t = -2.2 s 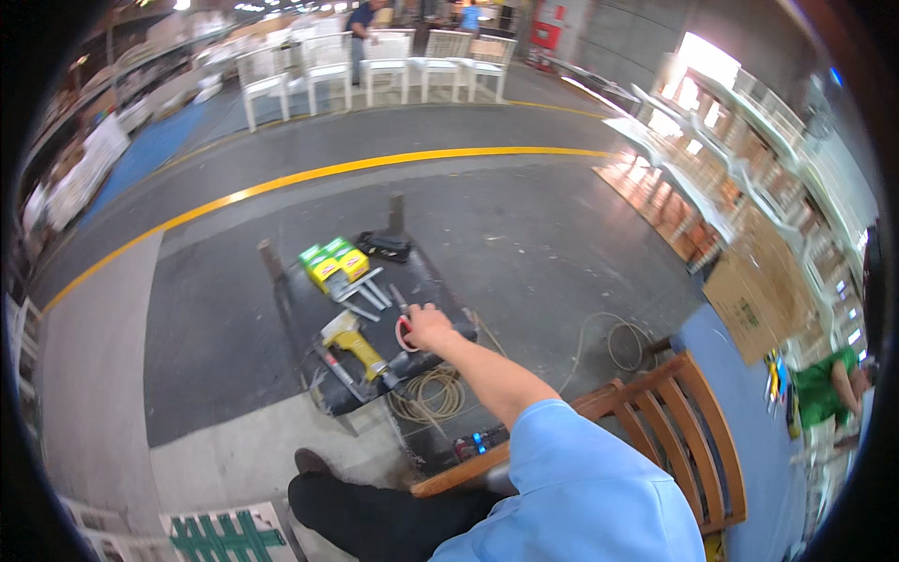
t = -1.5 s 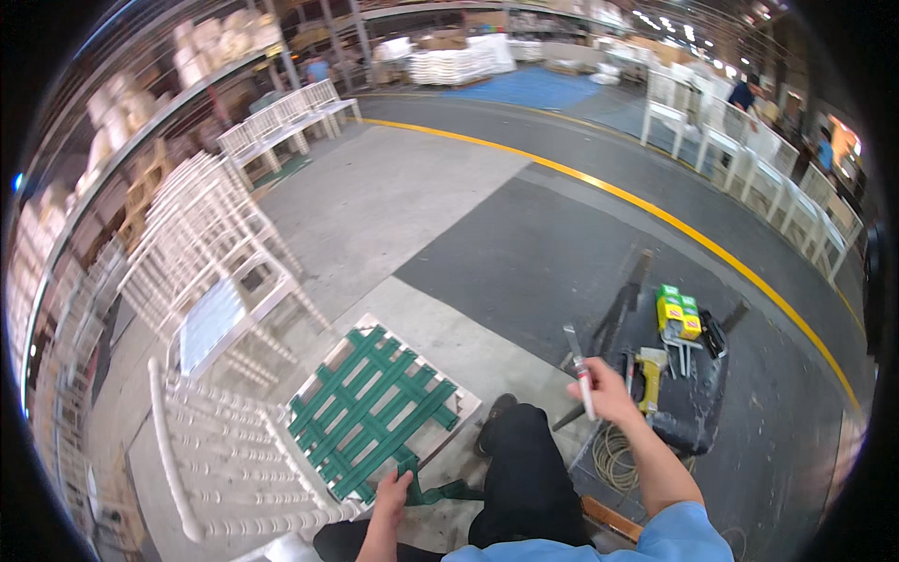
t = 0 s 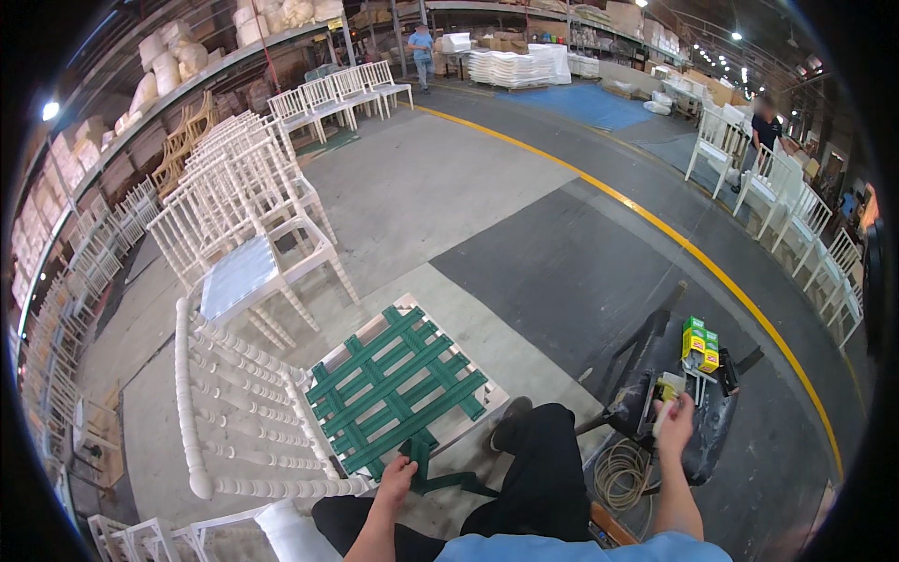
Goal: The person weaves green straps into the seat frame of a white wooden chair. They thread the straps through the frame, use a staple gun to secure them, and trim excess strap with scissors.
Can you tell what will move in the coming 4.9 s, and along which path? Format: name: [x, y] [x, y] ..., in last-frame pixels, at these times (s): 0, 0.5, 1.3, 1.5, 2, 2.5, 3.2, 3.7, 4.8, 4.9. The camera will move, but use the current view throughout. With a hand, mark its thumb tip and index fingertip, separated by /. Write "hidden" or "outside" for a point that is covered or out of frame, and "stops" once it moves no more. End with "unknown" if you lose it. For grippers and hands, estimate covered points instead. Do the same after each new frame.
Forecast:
red-handled scissors: [664, 409] [711, 434] [696, 418] [696, 418] [696, 418] [696, 418] [696, 418] hidden hidden hidden
long green webbing strap: [433, 481] [440, 485] [440, 472] [441, 466] [378, 450] [396, 481] [414, 454] [422, 442] [397, 445] [397, 444]
left hand: [420, 457]/[421, 457] [428, 456]/[424, 454] [436, 463]/[432, 463] [437, 468]/[435, 467] [352, 428]/[356, 421] [374, 449]/[381, 446] [391, 434]/[399, 428] [390, 429]/[396, 422] [340, 396]/[349, 389] [339, 394]/[349, 387]
right hand: [659, 403]/[680, 393] [701, 433]/[716, 423] [644, 391]/[658, 373] [573, 375]/[581, 358] [396, 483]/[397, 477] [437, 504]/[424, 492] [439, 455]/[435, 451] [391, 419]/[401, 426] [366, 385]/[367, 381] [364, 382]/[367, 379]

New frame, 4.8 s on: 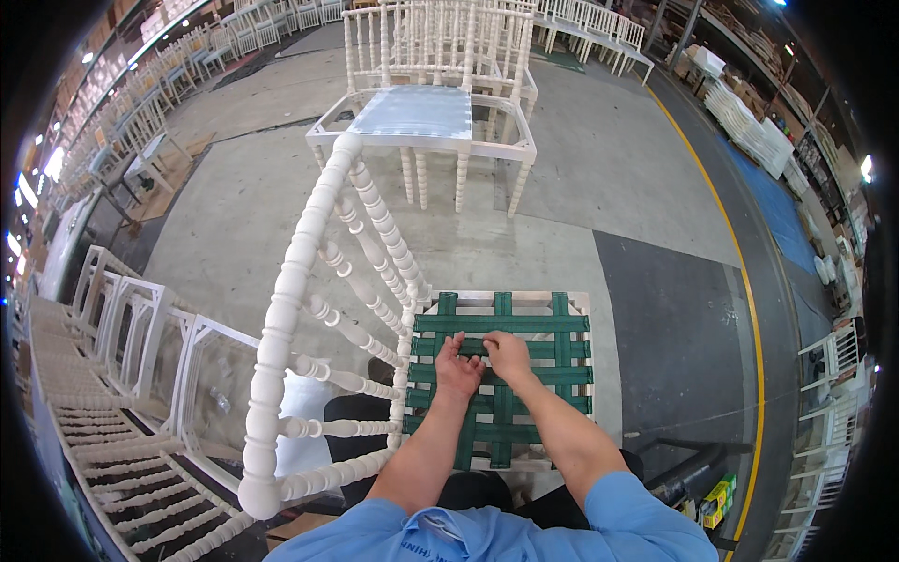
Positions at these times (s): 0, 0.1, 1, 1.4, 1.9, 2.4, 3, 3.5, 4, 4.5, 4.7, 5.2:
yellow pneumatic staple gun: [684, 509] [684, 509] [684, 509] [684, 509] [684, 509] [684, 509] [684, 509] [684, 509] [684, 509] [672, 506] [686, 539] [682, 511]
long green webbing strap: [466, 421] [467, 420] [473, 393] [472, 404] [475, 403] [472, 402] [472, 395] [471, 390] [472, 388] [445, 377] [486, 390] [466, 387]
left hand: [448, 333]/[462, 331] [448, 330]/[463, 328] [471, 376]/[466, 373] [459, 330]/[455, 324] [465, 326]/[470, 328] [468, 338]/[462, 323] [466, 344]/[461, 329] [472, 317]/[470, 295] [475, 318]/[472, 293] [461, 313]/[461, 290] [496, 314]/[496, 292] [471, 313]/[467, 289]
right hand: [482, 341]/[484, 336] [482, 337]/[485, 333] [479, 316]/[477, 324] [478, 340]/[475, 330] [482, 336]/[482, 325] [478, 333]/[479, 329] [473, 294]/[475, 295] [473, 293]/[475, 293] [541, 293]/[542, 288] [672, 505]/[674, 507] [684, 530]/[686, 538] [679, 504]/[693, 496]

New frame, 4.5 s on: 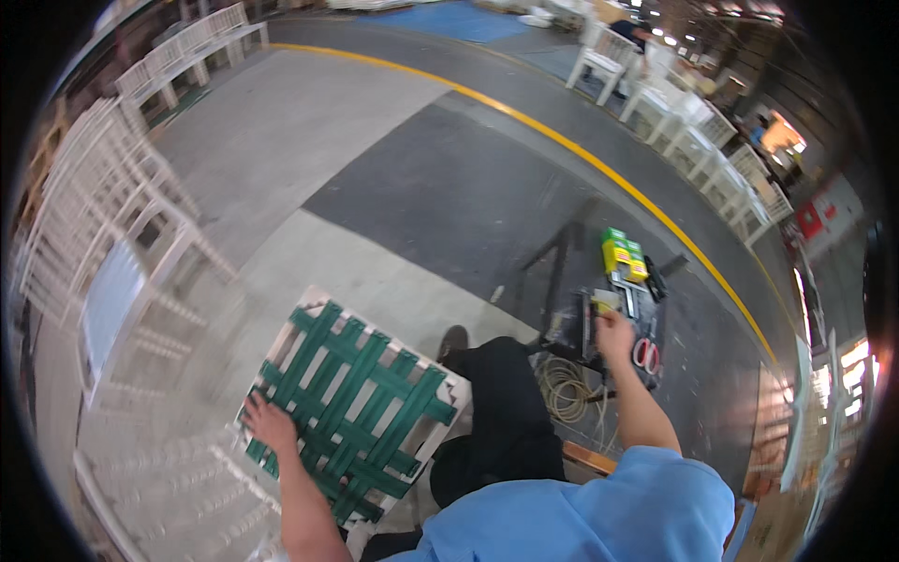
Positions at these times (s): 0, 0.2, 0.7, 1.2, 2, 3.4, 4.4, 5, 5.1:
yellow pneumatic staple gun: [600, 315] [645, 320] [612, 310] [355, 346] [264, 395] [263, 403] [345, 374] [604, 327] [603, 316]
long green webbing strap: [320, 452] [356, 425] [344, 438] [349, 434] [358, 430] [341, 427] [345, 446] [355, 456] [363, 461]
left hand: [270, 405]/[252, 389] [288, 374]/[271, 360] [275, 397]/[255, 384] [276, 395]/[256, 382] [281, 391]/[260, 377] [329, 429]/[310, 419] [319, 439]/[300, 428] [400, 481]/[412, 484] [384, 478]/[395, 483]
right hand: [599, 316]/[603, 312] [635, 317]/[647, 315] [604, 306]/[609, 286] [346, 309]/[353, 306] [249, 381]/[262, 381] [243, 393]/[255, 391] [319, 374]/[326, 369] [595, 301]/[594, 303] [594, 292]/[591, 297]

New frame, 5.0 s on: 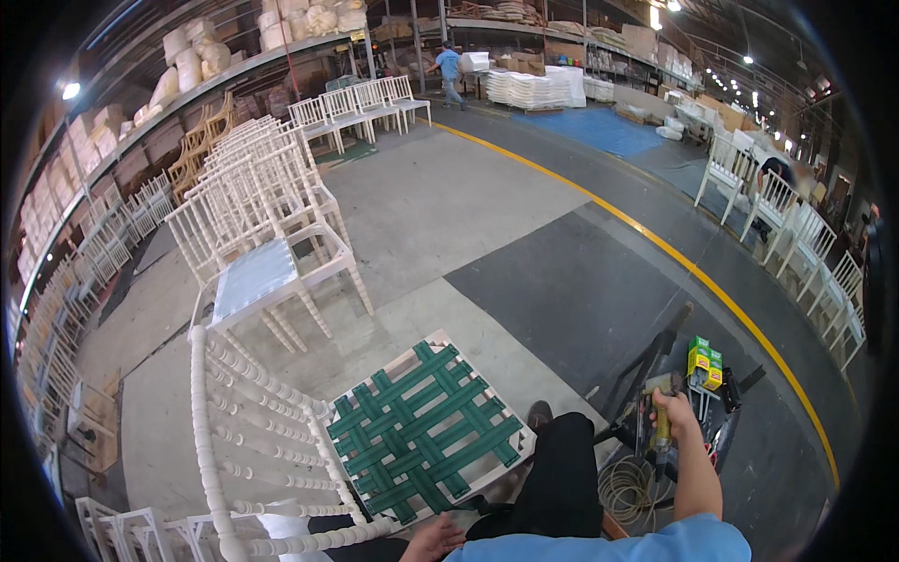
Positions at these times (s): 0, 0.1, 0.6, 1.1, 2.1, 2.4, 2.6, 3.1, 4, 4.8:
yellow pneumatic staple gun: [659, 414] [663, 408] [660, 414] [676, 424] stops
long green webbing strap: [417, 473] [422, 480] [430, 494] [443, 478] [448, 489] [444, 486] [437, 482] [445, 486] [433, 467] [443, 495]
left hand: [446, 505]/[453, 517] [433, 499]/[438, 514] [436, 494]/[444, 496] [442, 469]/[455, 473] [467, 509]/[473, 507] [485, 522]/[488, 520] [445, 512]/[441, 505] [438, 509]/[440, 508] unknown
right hand: [654, 389]/[654, 393] [656, 383]/[654, 390] [664, 394]/[678, 395] [661, 416]/[670, 405] [461, 489]/[462, 496] [440, 488]/[443, 499] [445, 495]/[451, 505] [470, 516]/[479, 519] [458, 476]/[439, 485] [454, 461]/[441, 469]

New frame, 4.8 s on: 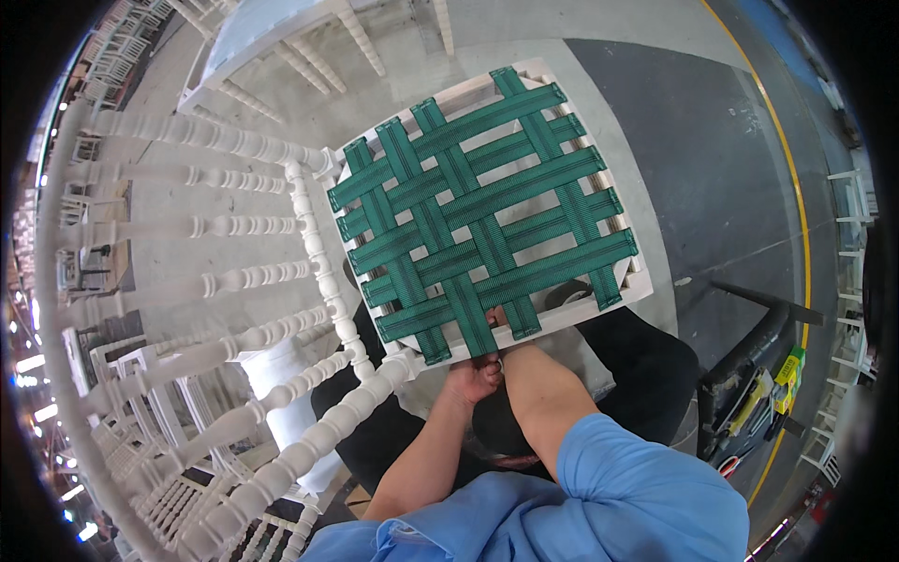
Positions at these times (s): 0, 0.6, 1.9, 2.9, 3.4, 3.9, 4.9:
yellow pneumatic staple gun: [753, 399] [753, 399] [759, 399] [530, 387] [517, 391] [530, 402] [535, 405]
long green webbing strap: [475, 326] [471, 355] [472, 315] [503, 297] [503, 292] [500, 295] [480, 330]
left hand: [475, 333]/[489, 343] [478, 325]/[483, 323] [456, 287]/[468, 287] [471, 288]/[486, 277] [469, 289]/[488, 279] [477, 292]/[504, 290] [463, 295]/[476, 303]
right hand: [504, 275]/[482, 278] [508, 274]/[489, 278] [752, 396]/[761, 384] [498, 372]/[510, 367] [487, 374]/[499, 368] [503, 382]/[510, 376] [513, 378]/[521, 377]

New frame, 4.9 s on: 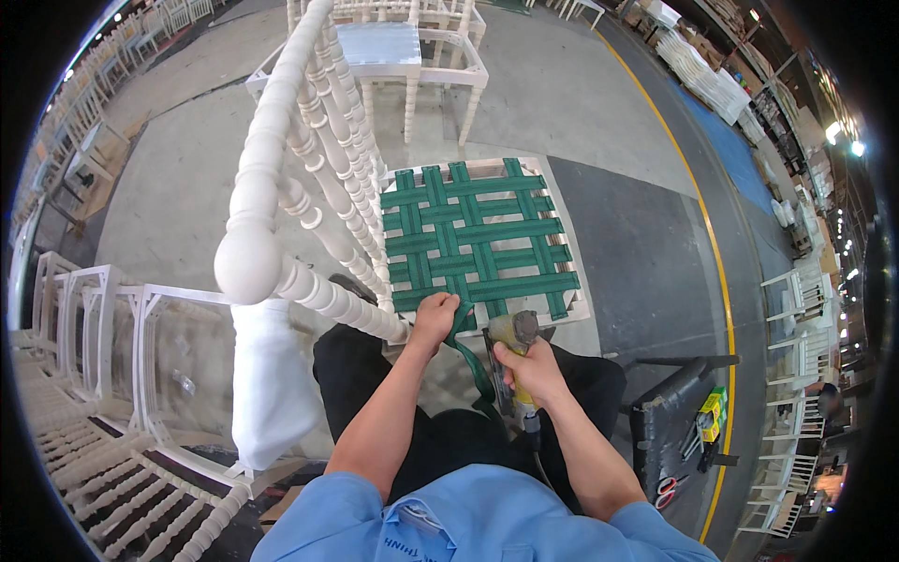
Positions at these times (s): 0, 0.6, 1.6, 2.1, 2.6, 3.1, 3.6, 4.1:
yellow pneumatic staple gun: [514, 360] [502, 353] [666, 360] [694, 431] [690, 419] stops
red-handled scissors: [669, 489] [669, 489] [669, 489] [669, 489] [662, 481] [679, 503] [568, 381] [479, 363]
long green webbing strap: [462, 326] [460, 327] [452, 355] [447, 371] [460, 357] [456, 363] [426, 366] [432, 368]
left hand: [457, 294]/[463, 305] [458, 292]/[466, 305] [459, 317]/[453, 316] [449, 324]/[446, 330] [439, 307]/[441, 321] [442, 334]/[449, 346] [424, 329]/[431, 333] [429, 334]/[437, 340]
right hand: [495, 345]/[498, 350] [480, 343]/[484, 342] [644, 350]/[644, 349] [698, 409]/[689, 413] [673, 462]/[676, 468] [685, 481]/[683, 478] [552, 391]/[566, 355] [482, 370]/[476, 348]

